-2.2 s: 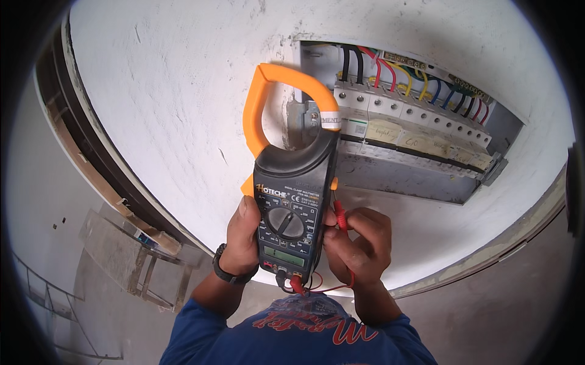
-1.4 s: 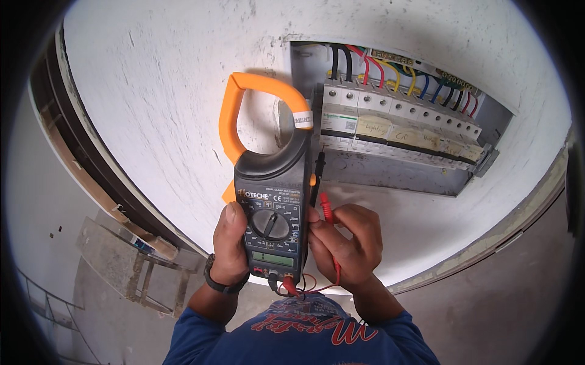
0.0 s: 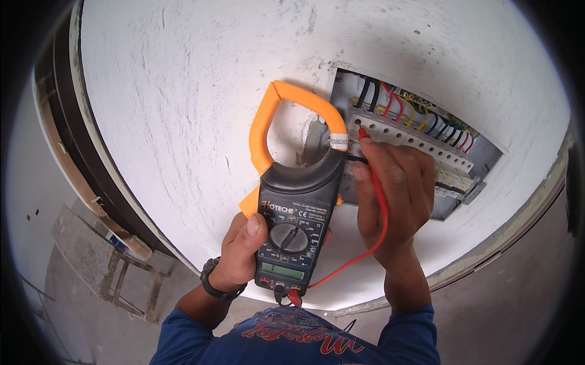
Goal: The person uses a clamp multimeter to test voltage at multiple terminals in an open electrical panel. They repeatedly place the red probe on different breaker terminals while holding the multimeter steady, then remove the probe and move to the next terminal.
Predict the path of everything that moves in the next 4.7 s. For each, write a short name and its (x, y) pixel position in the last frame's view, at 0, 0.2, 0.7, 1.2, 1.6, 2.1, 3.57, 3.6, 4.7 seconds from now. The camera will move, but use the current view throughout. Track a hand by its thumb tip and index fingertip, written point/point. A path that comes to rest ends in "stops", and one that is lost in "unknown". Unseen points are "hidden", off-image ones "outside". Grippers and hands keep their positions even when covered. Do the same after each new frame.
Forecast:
black clamp multimeter with orange jaws: (296, 194) (297, 193) (297, 194) (299, 193) (298, 197) (313, 198) stops
red test probe: (370, 157) (370, 156) (371, 157) (392, 166) (393, 165) (392, 166) (385, 159) (385, 158) (389, 164)
left hand: (245, 206)/(308, 196) (246, 206)/(308, 196) (247, 206)/(309, 198) (250, 206)/(313, 199) (247, 210)/(312, 203) (258, 208)/(321, 202) (267, 209)/(328, 199) stops
right hand: (354, 164)/(366, 142) (354, 164)/(367, 142) (356, 160)/(368, 142) (378, 179)/(393, 158) (381, 175)/(394, 156) (386, 178)/(395, 154) (367, 164)/(382, 144) (367, 164)/(382, 144) (374, 172)/(388, 152)

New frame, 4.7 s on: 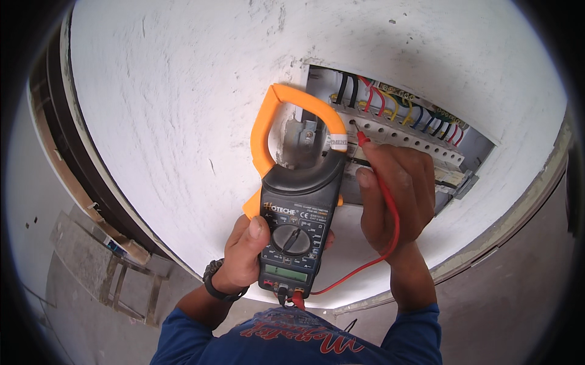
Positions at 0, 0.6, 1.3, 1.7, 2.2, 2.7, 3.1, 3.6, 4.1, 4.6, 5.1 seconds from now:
black clamp multimeter with orange jaws: (298, 195) (290, 198) (288, 204) (281, 207) (292, 193) (290, 188) (289, 188) stops
red test probe: (371, 160) (402, 237) (386, 222) (383, 222) (387, 216) stops
left hand: (246, 209)/(312, 201) (236, 214)/(303, 199) (238, 228)/(302, 201) (231, 226)/(293, 202) (238, 209)/(306, 200) (238, 199)/(304, 194) (238, 203)/(305, 195) (238, 206)/(304, 196) (230, 202)/(300, 191) (227, 205)/(302, 193) (226, 206)/(308, 192)
right hand: (357, 169)/(369, 147) (393, 257)/(397, 237) (383, 238)/(386, 219) (376, 237)/(384, 219) (381, 233)/(387, 215) (381, 227)/(390, 212) (380, 226)/(389, 212) (378, 228)/(387, 214) stops

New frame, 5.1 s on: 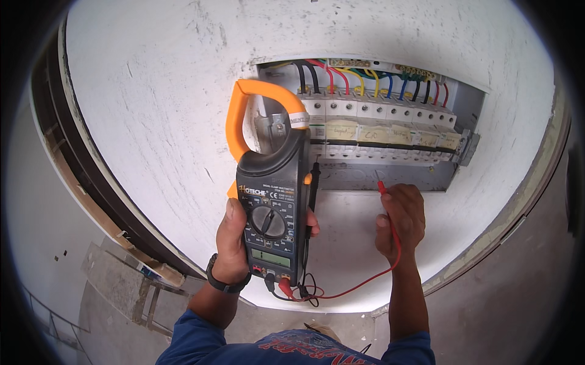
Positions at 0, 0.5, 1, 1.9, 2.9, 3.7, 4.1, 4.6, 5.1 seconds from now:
black clamp multimeter with orange jaws: (270, 181) (273, 178) (277, 179) (280, 183) (275, 197) (275, 188) stops
red test probe: (384, 195) (385, 197) (389, 219) (339, 137) (358, 149) (346, 148) (333, 141) (326, 137) (324, 135)
black test probe: (314, 185) (315, 186) (317, 187) (316, 198) (315, 191) (311, 180) (310, 179) hidden hidden
left hand: (214, 200)/(297, 182) (220, 192)/(295, 180) (227, 199)/(299, 187) (232, 202)/(305, 187) (219, 218)/(299, 197) (212, 202)/(295, 189) (215, 202)/(293, 187) (227, 210)/(293, 181) (220, 203)/(293, 183)
right hand: (378, 212)/(384, 195) (379, 213)/(384, 196) (370, 235)/(383, 217) (332, 140)/(332, 118) (339, 167)/(351, 137) (335, 168)/(334, 139) (320, 159)/(323, 132) (312, 152)/(317, 124) (308, 150)/(314, 121)

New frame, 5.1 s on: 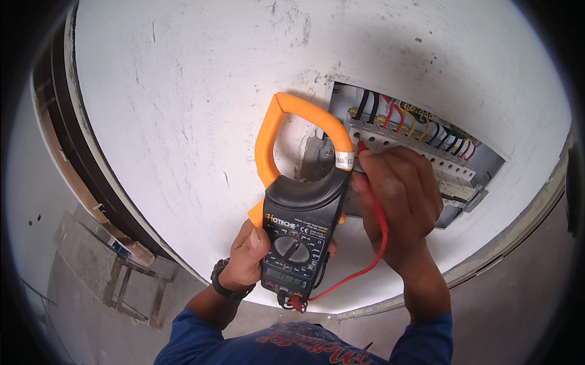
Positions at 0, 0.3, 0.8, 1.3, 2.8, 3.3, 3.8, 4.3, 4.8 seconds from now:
black clamp multimeter with orange jaws: (300, 206) (297, 209) (296, 209) (294, 207) (283, 212) (280, 212) (281, 213) (289, 229) (279, 215)
red test probe: (368, 169) (367, 171) (367, 171) (365, 170) (366, 308) (342, 289) (348, 288) (344, 287) (360, 296)
left hand: (246, 223)/(313, 200) (253, 232)/(311, 199) (248, 230)/(309, 201) (247, 230)/(312, 208) (238, 231)/(302, 212) (235, 240)/(302, 216) (230, 237)/(301, 213) (244, 267)/(311, 221) (234, 243)/(301, 209)
right hand: (347, 178)/(364, 154) (345, 176)/(364, 153) (345, 180)/(364, 154) (344, 181)/(362, 155) (338, 292)/(349, 279) (311, 270)/(324, 256) (320, 260)/(323, 254) (324, 253)/(325, 256) (325, 291)/(332, 262)

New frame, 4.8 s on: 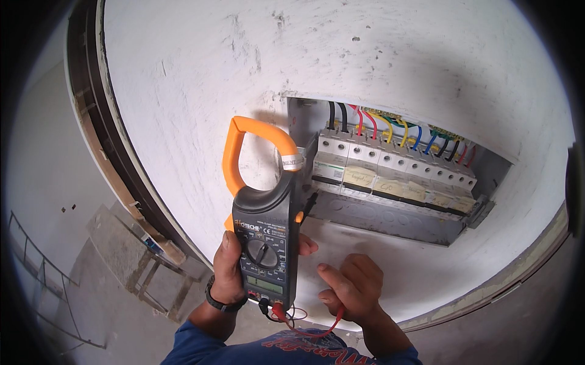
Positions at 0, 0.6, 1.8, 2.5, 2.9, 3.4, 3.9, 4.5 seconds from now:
black clamp multimeter with orange jaws: (263, 214) (276, 215) (281, 215) stops
red test probe: (342, 306) (349, 301) (370, 203) (338, 179) stops
left hand: (217, 230)/(291, 213) (227, 230)/(293, 211) (235, 230)/(299, 211) stops
right hand: (308, 294)/(317, 267) (342, 325)/(339, 278) (353, 215)/(359, 190) (324, 184)/(333, 162) stops

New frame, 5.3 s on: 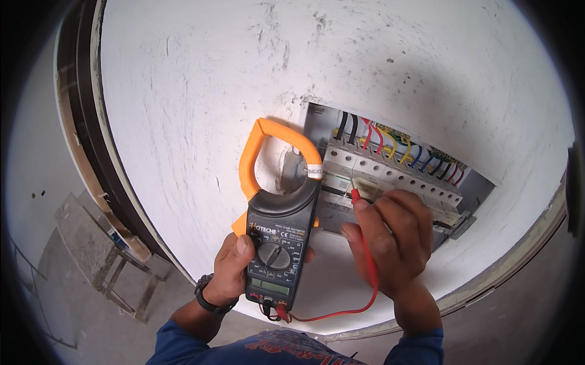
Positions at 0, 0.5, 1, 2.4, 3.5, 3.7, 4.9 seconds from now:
black clamp multimeter with orange jaws: (280, 218) (285, 230) (305, 232) (304, 226) (310, 220) (310, 220) (305, 227)
red test probe: (361, 216) (382, 208) (378, 206) (373, 192) stops
left hand: (238, 231)/(292, 217) (242, 242)/(297, 226) (262, 244)/(316, 230) (266, 245)/(312, 222) (274, 240)/(317, 221) (275, 241)/(317, 221) (269, 247)/(312, 225)
right hand: (339, 224)/(357, 207) (360, 214)/(380, 194) (359, 209)/(377, 192) (354, 197)/(372, 179) stops

